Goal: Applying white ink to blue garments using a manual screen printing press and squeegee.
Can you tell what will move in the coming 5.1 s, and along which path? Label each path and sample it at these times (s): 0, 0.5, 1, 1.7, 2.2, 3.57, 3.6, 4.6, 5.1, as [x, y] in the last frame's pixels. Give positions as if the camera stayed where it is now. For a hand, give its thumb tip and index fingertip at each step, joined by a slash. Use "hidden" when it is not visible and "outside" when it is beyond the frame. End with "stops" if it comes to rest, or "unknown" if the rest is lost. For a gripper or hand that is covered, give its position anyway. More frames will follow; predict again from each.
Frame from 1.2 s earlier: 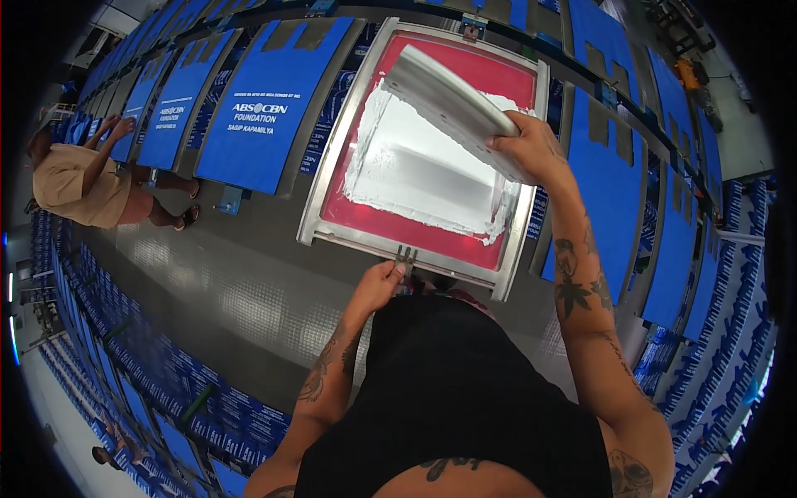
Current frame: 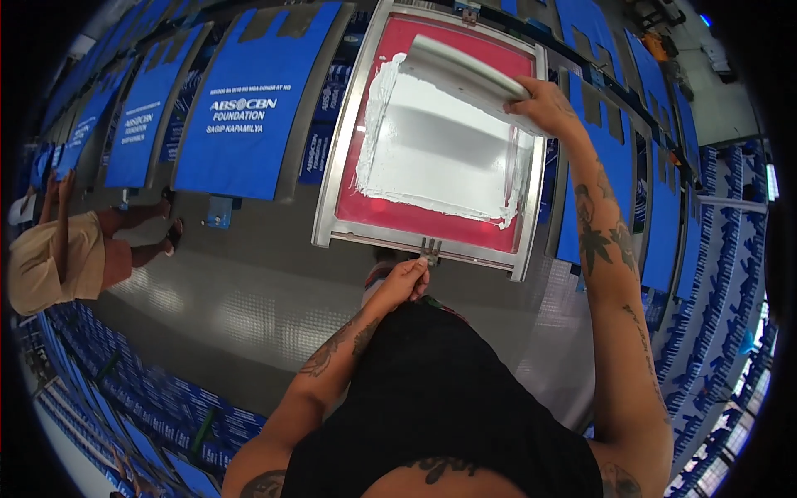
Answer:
metal squeegee with green blade: [471, 85] [444, 154] [437, 229] [451, 152] [472, 56] [455, 60] [455, 60] [497, 166] [552, 183]
aluminum printing screen with red mesh: [438, 137] [444, 138] [444, 138] [444, 138] [444, 138] [434, 148] [433, 148] [440, 143] [467, 148]
left hand: [425, 259]/[426, 280] [392, 156]/[398, 131] [373, 233]/[391, 211] [390, 144]/[400, 138] [415, 56]/[410, 45] [432, 273]/[434, 288] [431, 272]/[434, 288] [375, 225]/[368, 231] [320, 193]/[325, 213]
right hand: [509, 104]/[508, 86] [467, 170]/[462, 156] [481, 256]/[483, 233] [496, 179]/[497, 167] [510, 78]/[509, 62] [480, 71]/[474, 55] [479, 74]/[473, 58] [526, 195]/[533, 186] [562, 201]/[549, 196]

